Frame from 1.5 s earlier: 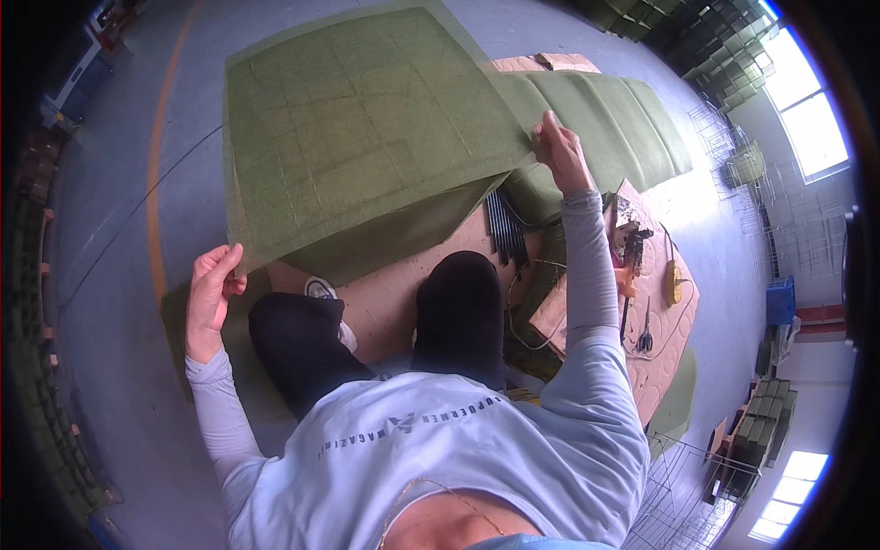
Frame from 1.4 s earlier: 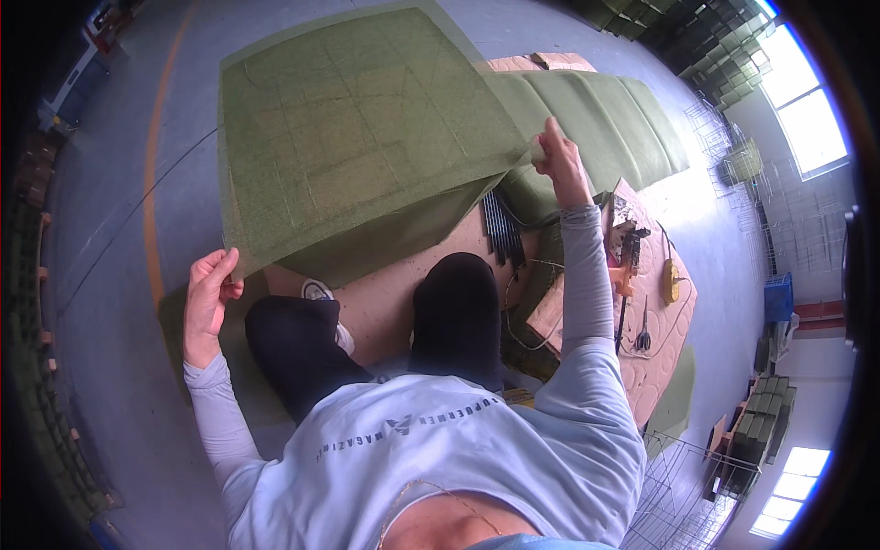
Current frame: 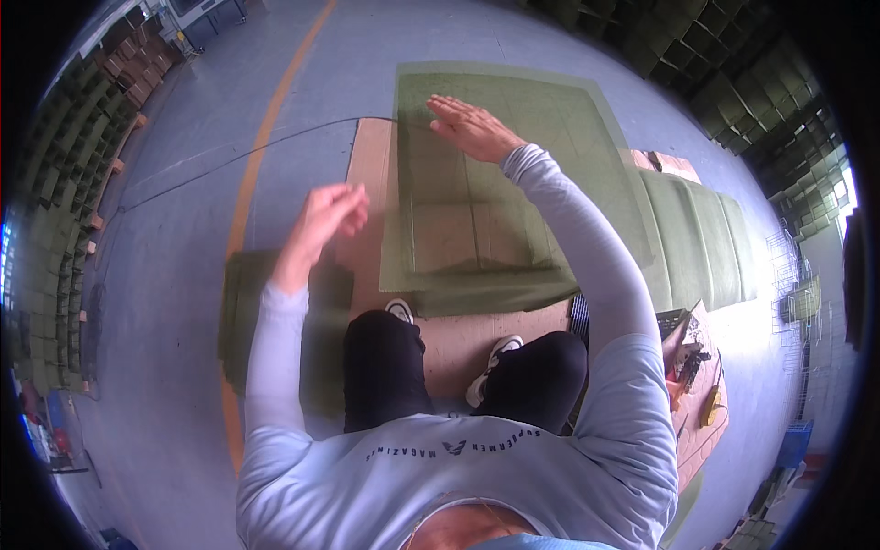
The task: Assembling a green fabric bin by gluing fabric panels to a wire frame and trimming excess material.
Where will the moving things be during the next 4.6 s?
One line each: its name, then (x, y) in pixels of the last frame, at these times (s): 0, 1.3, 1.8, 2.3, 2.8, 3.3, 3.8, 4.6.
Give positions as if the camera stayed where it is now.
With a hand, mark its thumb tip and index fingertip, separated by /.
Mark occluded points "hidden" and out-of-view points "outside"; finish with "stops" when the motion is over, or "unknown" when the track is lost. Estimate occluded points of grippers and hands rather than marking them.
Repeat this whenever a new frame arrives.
green mesh fabric panel: (506, 172) (490, 182) (491, 180) (499, 191) (488, 184) (492, 178) (511, 192) (526, 182)
left hand: (362, 185)/(364, 204) (382, 80)/(380, 82) (424, 78)/(425, 71) (368, 70)/(364, 74) (416, 81)/(401, 70) (421, 107)/(408, 82) (431, 208)/(435, 154) (460, 291)/(473, 227)
right hand: (434, 126)/(433, 100) (575, 94)/(584, 79) (562, 97)/(571, 82) (564, 100)/(573, 86) (560, 99)/(572, 80) (618, 163)/(618, 136) (611, 255)/(623, 211) (562, 296)/(592, 243)

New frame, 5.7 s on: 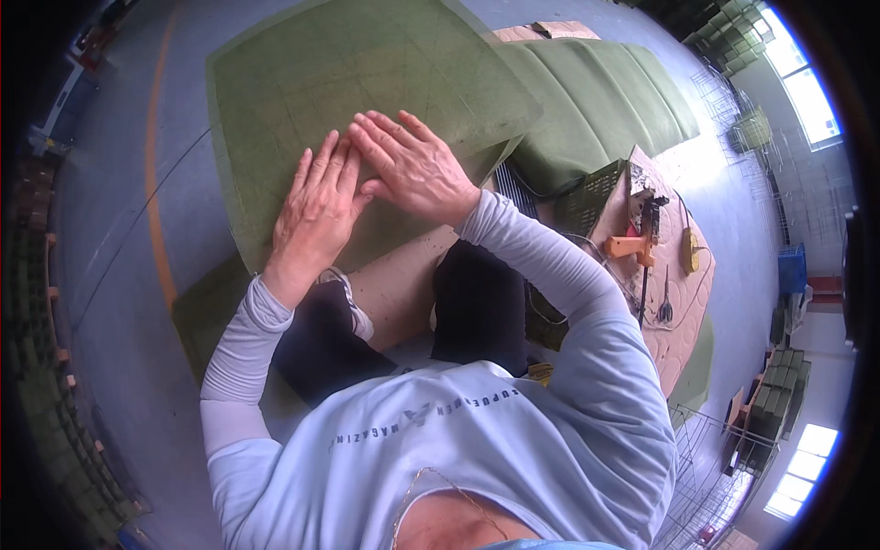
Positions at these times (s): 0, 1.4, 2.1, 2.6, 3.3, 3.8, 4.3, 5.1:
left hand: (363, 195)/(355, 140) (379, 195)/(347, 138) (330, 213)/(319, 150) (400, 195)/(380, 117) (333, 227)/(297, 154) (366, 214)/(346, 149) (272, 157)/(252, 126) (236, 76)/(200, 81)
right hand: (363, 192)/(359, 124) (370, 189)/(360, 134) (447, 159)/(438, 99) (406, 187)/(387, 121) (493, 130)/(495, 74) (416, 182)/(390, 134) (401, 196)/(374, 129) (388, 217)/(361, 156)

